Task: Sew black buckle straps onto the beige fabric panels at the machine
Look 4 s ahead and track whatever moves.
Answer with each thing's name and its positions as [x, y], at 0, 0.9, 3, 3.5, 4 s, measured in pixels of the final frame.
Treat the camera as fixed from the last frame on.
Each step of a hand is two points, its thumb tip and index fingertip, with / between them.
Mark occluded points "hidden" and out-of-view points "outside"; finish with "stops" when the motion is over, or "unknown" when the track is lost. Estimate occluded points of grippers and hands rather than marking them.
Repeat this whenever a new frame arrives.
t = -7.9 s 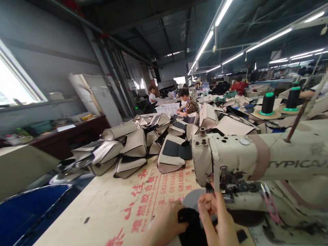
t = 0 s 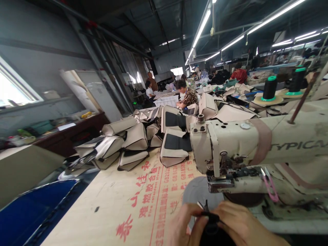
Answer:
beige and black bag with buckle strap: [210, 231] [207, 228] [181, 210] [179, 217] [182, 209]
left hand: [203, 219]/[205, 215] [196, 209]/[206, 205] [204, 203]/[207, 202] [213, 181]/[202, 191] [206, 180]/[204, 191]
right hand: [219, 224]/[212, 225] [216, 211]/[203, 203] unknown

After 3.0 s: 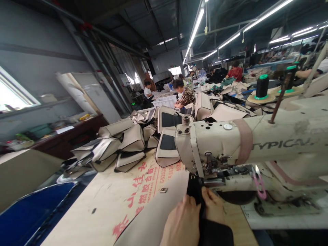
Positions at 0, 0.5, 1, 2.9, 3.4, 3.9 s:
beige and black bag with buckle strap: [172, 212] [170, 218] [173, 211] [179, 216] [180, 217] [183, 215]
left hand: [194, 204]/[198, 203] [204, 182]/[194, 192] [198, 182]/[195, 192] [197, 179]/[191, 192] stops

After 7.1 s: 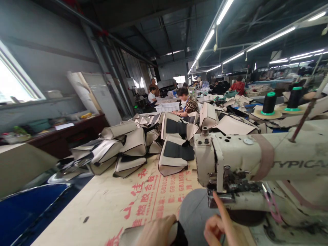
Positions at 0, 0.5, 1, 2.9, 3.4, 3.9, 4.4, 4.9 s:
beige and black bag with buckle strap: hidden [168, 234] outside outside outside outside outside outside

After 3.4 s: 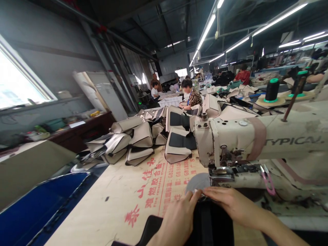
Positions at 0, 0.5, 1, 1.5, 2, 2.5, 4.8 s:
beige and black bag with buckle strap: [202, 226] [214, 239] [216, 235] [213, 231] [209, 232] [209, 231] [189, 193]
left hand: [191, 211]/[201, 195] [218, 220]/[211, 211] [224, 230]/[221, 220] [217, 201]/[209, 213] [214, 198]/[211, 209] [209, 211]/[218, 204] [203, 165]/[203, 168]
right hand: [217, 202]/[201, 196] [224, 210]/[212, 203] [221, 218]/[221, 217] [221, 220]/[228, 220] [221, 211]/[221, 212] [221, 205]/[218, 205] [212, 174]/[207, 180]

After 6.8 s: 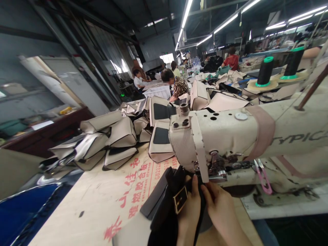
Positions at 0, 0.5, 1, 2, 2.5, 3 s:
right hand: [203, 187]/[201, 190] [202, 184]/[199, 194] [201, 183]/[200, 194] [202, 182]/[203, 196] stops

